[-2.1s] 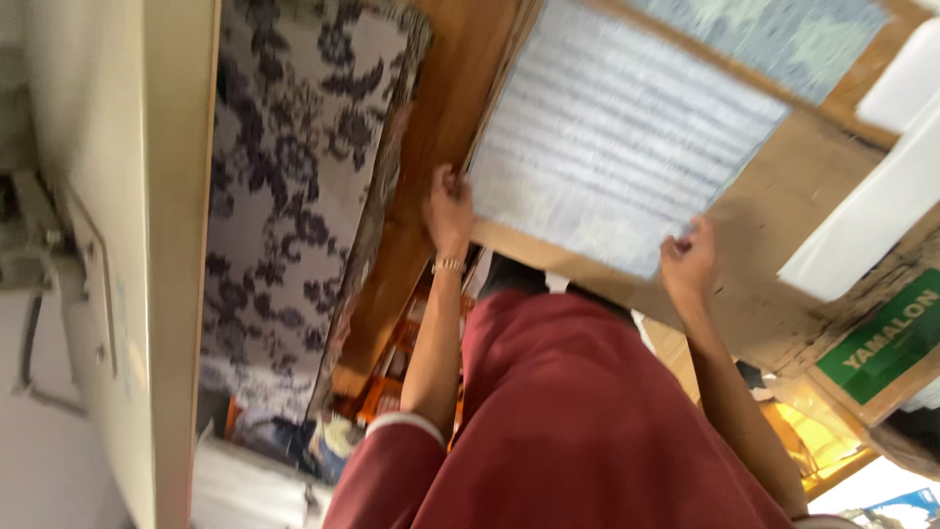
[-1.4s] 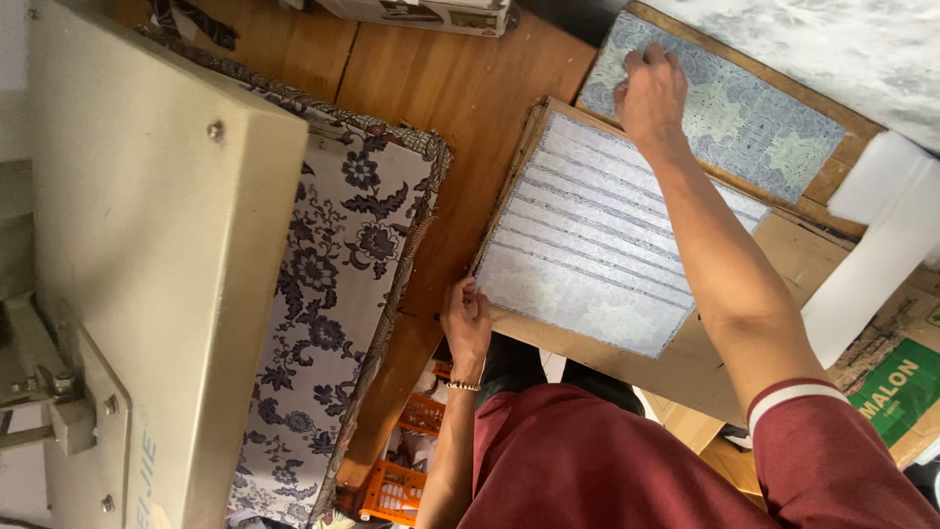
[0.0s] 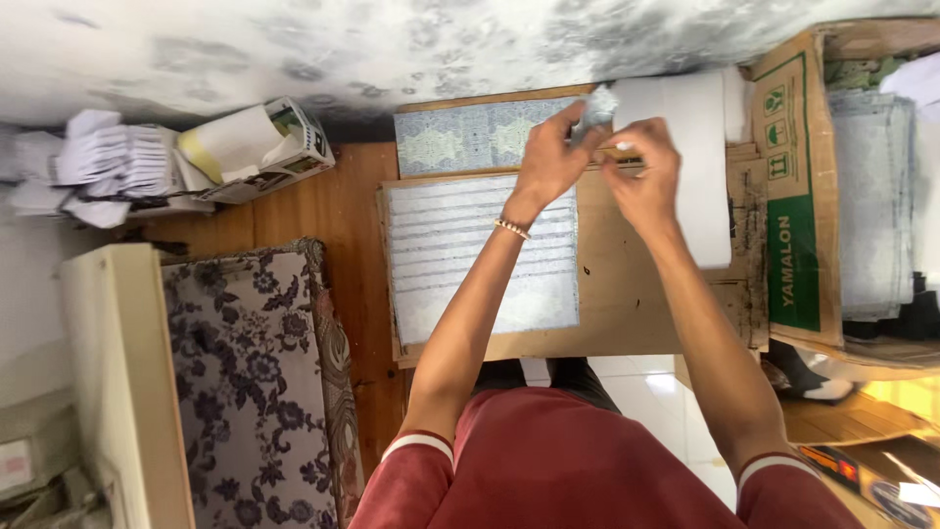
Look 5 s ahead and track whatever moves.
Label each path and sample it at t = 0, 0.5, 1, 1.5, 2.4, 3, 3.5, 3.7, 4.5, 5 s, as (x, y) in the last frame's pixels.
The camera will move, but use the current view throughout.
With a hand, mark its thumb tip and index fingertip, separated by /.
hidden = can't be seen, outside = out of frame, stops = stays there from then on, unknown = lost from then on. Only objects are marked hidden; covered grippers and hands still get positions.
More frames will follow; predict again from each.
blue-green patterned fabric strip: (595, 115) (747, 240) (527, 372) (502, 345) (520, 333) stops
white interfacing strip: (696, 173) (696, 173) (696, 173) (696, 173) (696, 173) (696, 173) (752, 187) (744, 199) (758, 202) (787, 218)
left hand: (602, 131)/(595, 113) (811, 277)/(824, 234) (434, 366)/(422, 346) (418, 353)/(409, 343) (432, 334)/(425, 337) (431, 336)/(420, 336) (484, 362)/(468, 361) (530, 363)/(514, 359) (613, 347)/(598, 345) (730, 291)/(705, 283)
right hand: (602, 156)/(607, 139) (669, 324)/(665, 269) (633, 382)/(631, 375) (595, 343)/(589, 331) (605, 322)/(606, 312) (629, 318)/(631, 299) (748, 254)/(758, 239) (745, 245)/(747, 244) (754, 234)/(756, 232) (816, 254)/(817, 257)

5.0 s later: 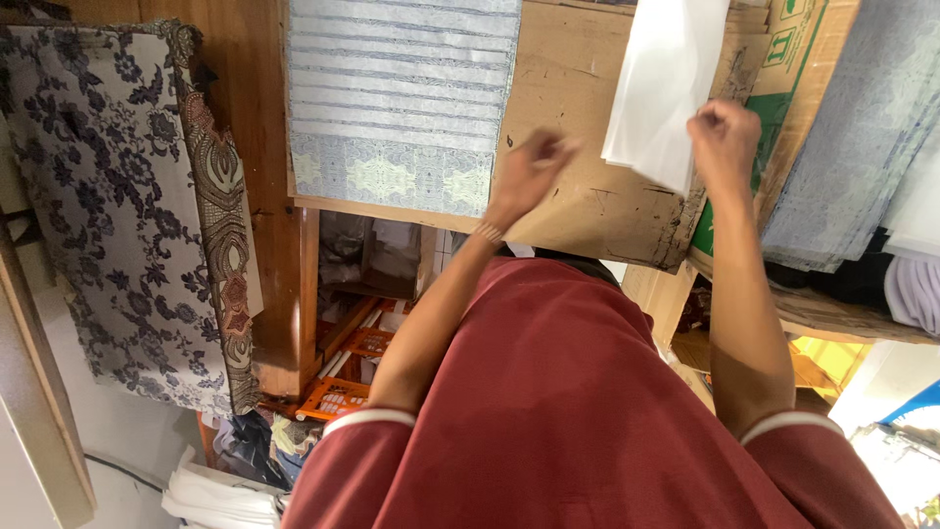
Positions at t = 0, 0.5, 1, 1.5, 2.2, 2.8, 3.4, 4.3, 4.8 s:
white interfacing strip: (668, 73) (624, 115) (359, 173) (412, 186) (420, 184) stops
left hand: (573, 153)/(560, 142) (622, 134)/(628, 106) (306, 160)/(312, 155) (337, 185)/(327, 184) (334, 185)/(319, 179) (332, 186)/(319, 183) (318, 189)/(291, 178) (285, 149)/(266, 136) outside
right hand: (692, 128)/(689, 131) (607, 209)/(653, 162) (444, 212)/(445, 210) (488, 189)/(491, 176) (505, 184)/(508, 160) (505, 187)/(510, 161) (455, 45)/(446, 23) outside outside

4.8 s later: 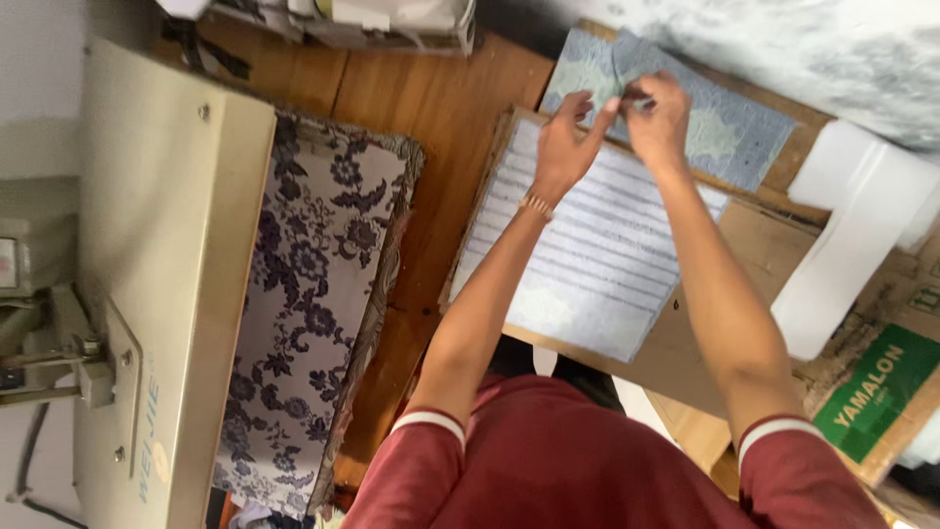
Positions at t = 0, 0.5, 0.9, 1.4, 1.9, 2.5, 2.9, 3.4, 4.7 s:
blue-green patterned fabric strip: (676, 115) (709, 113) (704, 122) (882, 170) outside (589, 398) (566, 335) (570, 330) (558, 333)
white interfacing strip: (840, 250) (840, 250) (840, 250) (840, 250) (840, 250) (840, 250) (840, 250) (840, 250) (817, 301)
left hand: (611, 109)/(589, 95) (619, 77)/(606, 94) (594, 70)/(584, 77) (868, 170)/(828, 171) outside (494, 384)/(497, 376) (486, 299)/(479, 296) (487, 295)/(477, 293) (622, 401)/(609, 387)
right hand: (623, 95)/(628, 88) (653, 104)/(659, 102) (734, 136)/(741, 133) (834, 221)/(850, 216) (934, 437)/outside (674, 427)/(679, 418) (642, 361)/(641, 351) (649, 354)/(658, 343) (812, 326)/(818, 326)

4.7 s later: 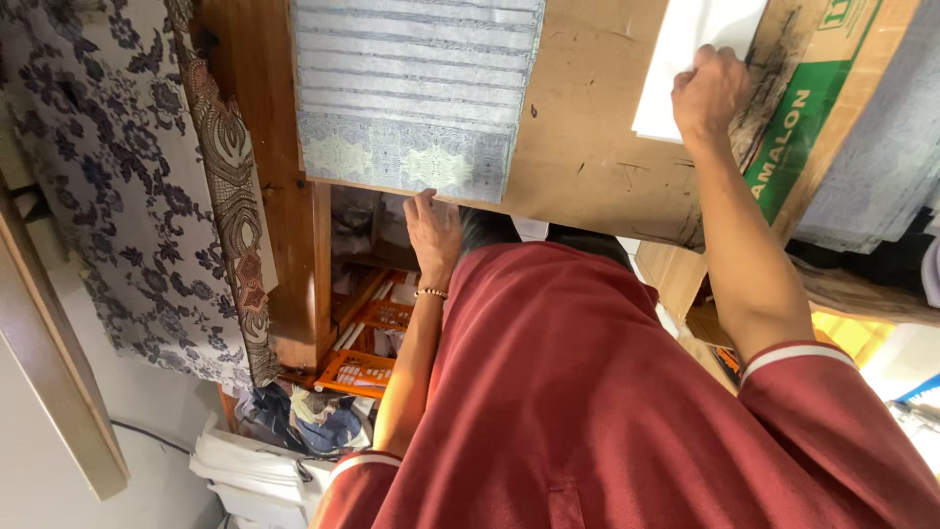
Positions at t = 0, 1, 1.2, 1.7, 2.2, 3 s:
white interfacing strip: (702, 41) (714, 139) (609, 105) (369, 180) (429, 163) (431, 162)
left hand: (453, 203)/(432, 188) (720, 128)/(721, 90) (588, 134)/(594, 104) (291, 171)/(286, 161) (345, 159)/(331, 154) (337, 160)/(324, 156)
right hand: (696, 75)/(701, 72) (702, 213)/(752, 165) (605, 212)/(602, 182) (467, 202)/(466, 190) (503, 176)/(509, 154) (522, 176)/(531, 150)

